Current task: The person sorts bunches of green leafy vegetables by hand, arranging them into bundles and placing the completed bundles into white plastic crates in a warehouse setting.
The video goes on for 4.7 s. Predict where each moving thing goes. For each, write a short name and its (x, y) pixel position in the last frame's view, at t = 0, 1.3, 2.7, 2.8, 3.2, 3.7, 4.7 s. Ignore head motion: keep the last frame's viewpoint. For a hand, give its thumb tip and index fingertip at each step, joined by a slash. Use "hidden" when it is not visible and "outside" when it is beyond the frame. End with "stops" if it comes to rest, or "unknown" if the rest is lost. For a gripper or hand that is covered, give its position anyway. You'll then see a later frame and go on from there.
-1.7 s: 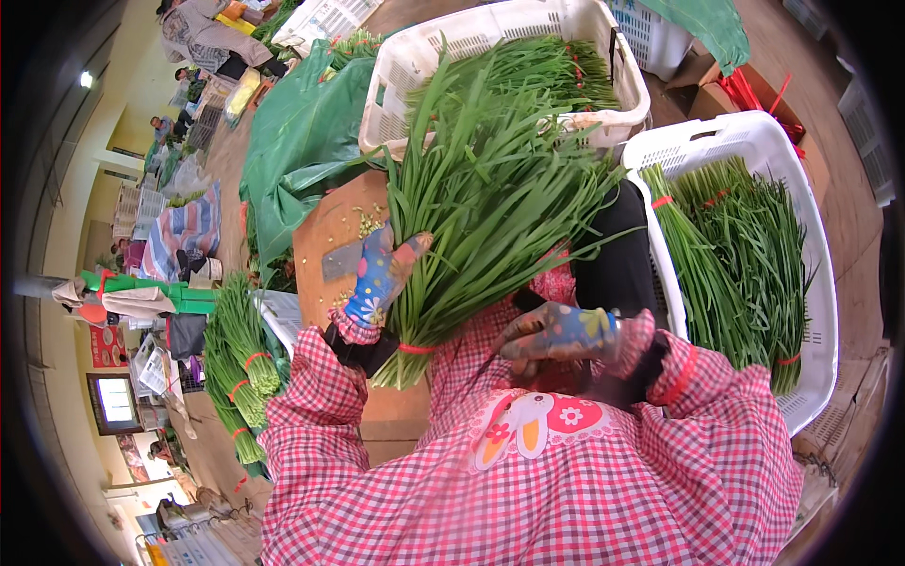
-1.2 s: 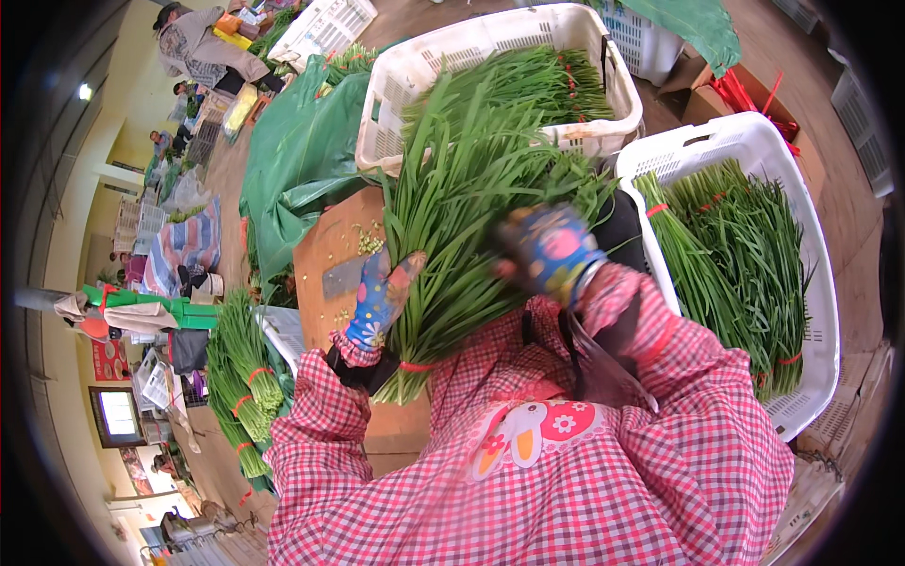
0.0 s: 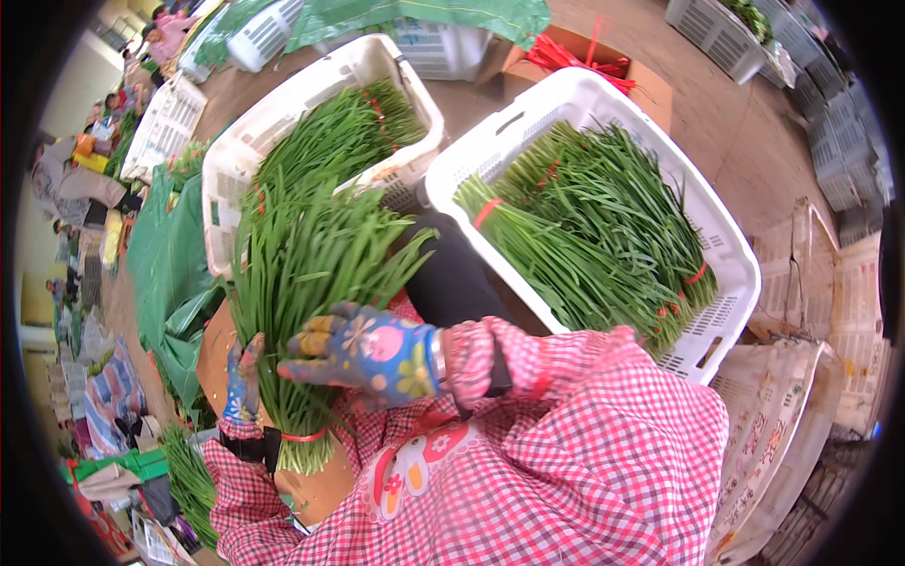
bundle of garlic chives with red band: (304, 311) (309, 336) (184, 310) (183, 319) (209, 309) (226, 305) (693, 133)
left hand: (253, 341)/(259, 324) (181, 356)/(202, 311) (118, 351)/(123, 303) (120, 351)/(124, 302) (140, 318)/(148, 272) (148, 306)/(157, 265) (712, 194)/(673, 132)
right hand: (358, 402)/(288, 367) (319, 365)/(277, 361) (422, 264)/(400, 234) (411, 241)/(387, 212) (288, 310)/(268, 280) (396, 330)/(342, 295) (709, 139)/(700, 114)

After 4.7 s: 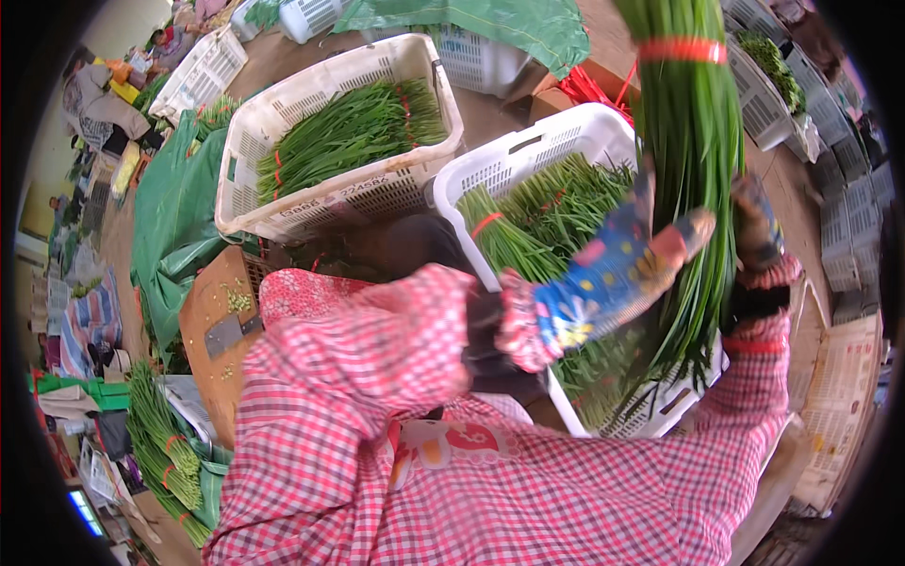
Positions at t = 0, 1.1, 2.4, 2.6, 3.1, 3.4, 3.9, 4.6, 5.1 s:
bundle of garlic chives with red band: (690, 177) (548, 269) (534, 256) (512, 236) stops
bundle of garlic chives with red band: (322, 127) (322, 127) (322, 127) (322, 127) (322, 127) (311, 142) (312, 141) (261, 94) (194, 191)
left hand: (686, 230)/(663, 169) (590, 235)/(595, 211) (550, 202)/(555, 194) (383, 170)/(396, 154) (229, 227)/(274, 209) (216, 245)/(238, 222) (220, 243)/(243, 221) (220, 205)/(187, 193) (174, 215)/(166, 188)
right hand: (705, 184)/(700, 160) (556, 257)/(554, 232) (563, 305)/(569, 260) (578, 256)/(583, 223) (290, 144)/(280, 131) (293, 158)/(280, 142) (297, 160)/(288, 145) (243, 84)/(235, 57) (166, 152)/(164, 112)

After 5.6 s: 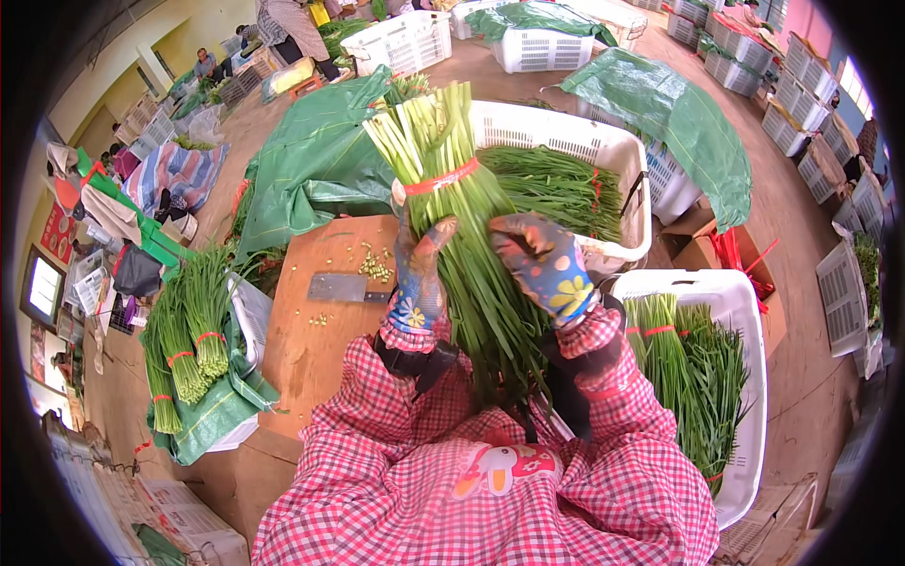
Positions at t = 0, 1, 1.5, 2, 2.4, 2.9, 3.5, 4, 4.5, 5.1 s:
bundle of garlic chives with red band: (470, 248) (464, 267) (466, 267) (471, 262) (462, 255) (476, 268) (477, 275) (475, 286) (470, 290) (492, 296)
left hand: (432, 219)/(436, 196) (461, 258)/(408, 204) (463, 255)/(415, 206) (465, 250)/(415, 202) (455, 246)/(413, 206) (476, 268)/(427, 218) (479, 283)/(424, 232) (477, 297)/(428, 249) (464, 294)/(424, 245) (487, 310)/(443, 255)
right hand: (502, 240)/(498, 223) (504, 259)/(508, 256) (513, 248)/(492, 247) (503, 237)/(505, 250) (501, 388)/(465, 345) (525, 189)/(520, 203) (510, 215)/(511, 226) (635, 249)/(606, 274) (496, 261)/(492, 248) (520, 295)/(516, 298)

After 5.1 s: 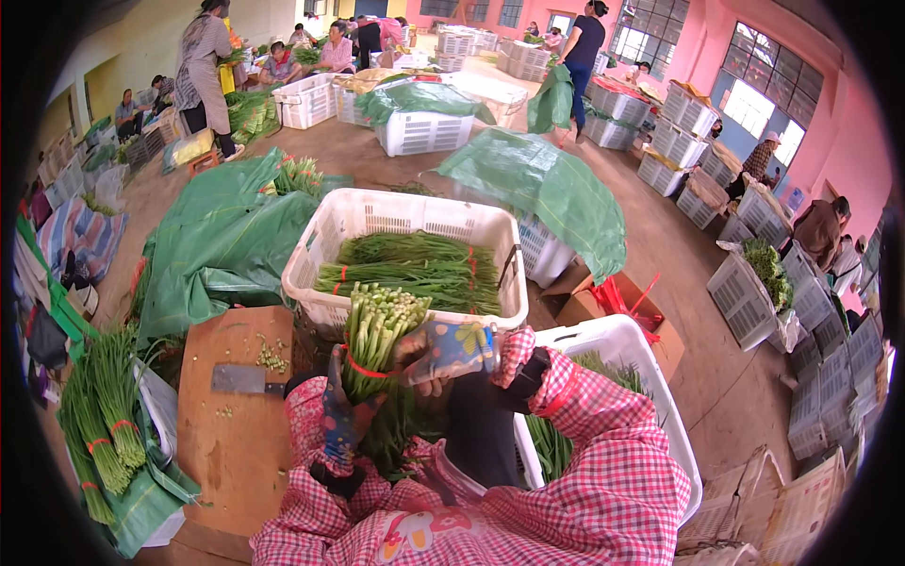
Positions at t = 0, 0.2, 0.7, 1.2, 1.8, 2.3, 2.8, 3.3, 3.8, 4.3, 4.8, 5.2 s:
bundle of garlic chives with red band: (385, 379) (385, 373) (386, 380) (353, 352) (364, 374) (364, 379) (351, 371) (349, 385) (352, 381) (346, 370) (302, 346) (301, 346)
left hand: (383, 392)/(335, 346) (385, 390)/(336, 344) (387, 389)/(340, 347) (350, 343)/(297, 311) (301, 352)/(304, 331) (310, 382)/(337, 339) (297, 349)/(323, 329) (308, 369)/(326, 329) (309, 360)/(329, 324) (295, 328)/(321, 317) (212, 311)/(221, 289) (233, 316)/(244, 297)
right hand: (409, 376)/(406, 379) (404, 369)/(395, 371) (474, 363)/(453, 358) (403, 368)/(391, 346) (384, 371)/(372, 338) (385, 383)/(365, 344) (406, 339)/(398, 321) (366, 350)/(369, 351) (374, 327)/(380, 325) (699, 139)/(680, 142) (483, 399)/(443, 375) (357, 370)/(347, 351)

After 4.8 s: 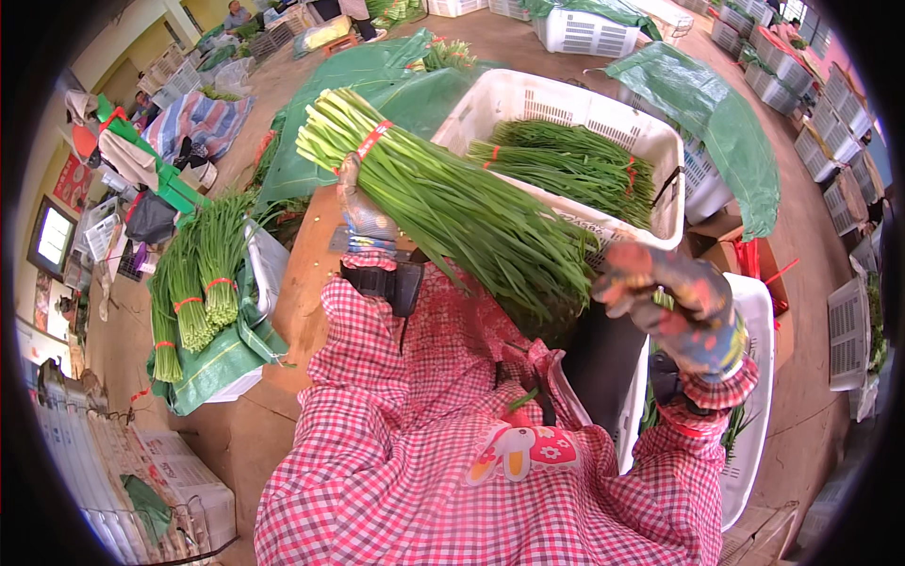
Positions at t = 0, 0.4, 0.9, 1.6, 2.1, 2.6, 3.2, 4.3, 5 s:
bundle of garlic chives with red band: (445, 205) (447, 200) (460, 202) (462, 208) (454, 215) (441, 218) (418, 220) (443, 182) (472, 214)
left hand: (347, 156)/(361, 136) (373, 157)/(390, 139) (400, 179)/(425, 159) (330, 185)/(351, 154) (313, 194)/(331, 162) (301, 194)/(313, 157) (295, 198)/(307, 162) (297, 189)/(314, 159) (323, 202)/(345, 173)
right hand: (654, 301)/(623, 256) (513, 233)/(505, 209) (497, 200)/(497, 199) (479, 302)/(481, 247) (609, 400)/(603, 353) (530, 261)/(525, 248) (563, 264)/(556, 263) (610, 294)/(614, 272) (578, 272)/(588, 268)

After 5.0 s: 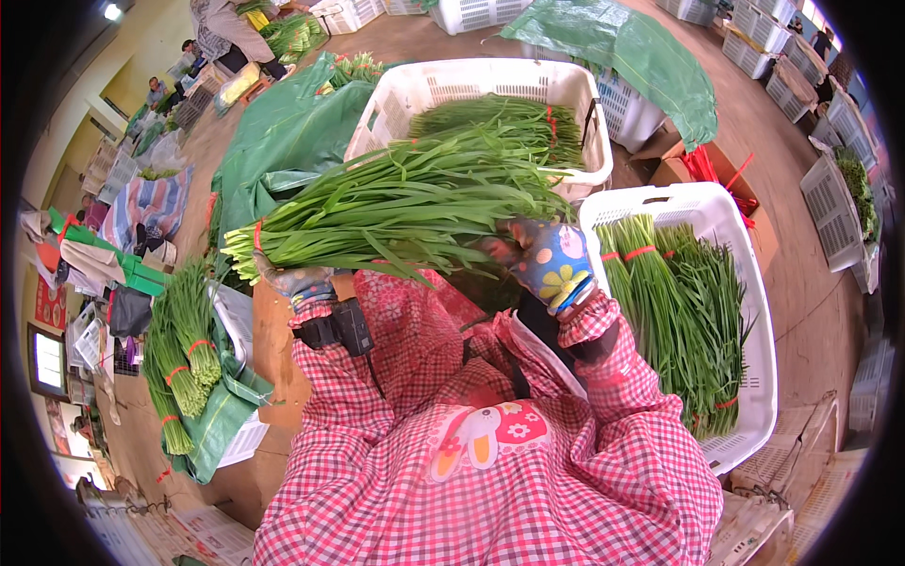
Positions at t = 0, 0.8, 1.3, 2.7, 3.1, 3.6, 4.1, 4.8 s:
bundle of garlic chives with red band: (389, 215) (391, 202) (399, 198) (450, 210) (448, 221) (435, 236) (429, 241) (424, 244)
left hand: (251, 249)/(264, 216) (306, 201)/(314, 175) (292, 200)/(312, 169) (380, 310)/(327, 235) (404, 247)/(403, 227) (389, 246)/(386, 233) (371, 258)/(377, 244) (367, 266)/(385, 255)
right hand: (491, 237)/(504, 230) (623, 240)/(615, 225) (690, 279)/(669, 259) (459, 244)/(446, 226) (451, 251)/(439, 246) (458, 275)/(439, 267) (458, 272)/(451, 269) (458, 256)/(451, 242)

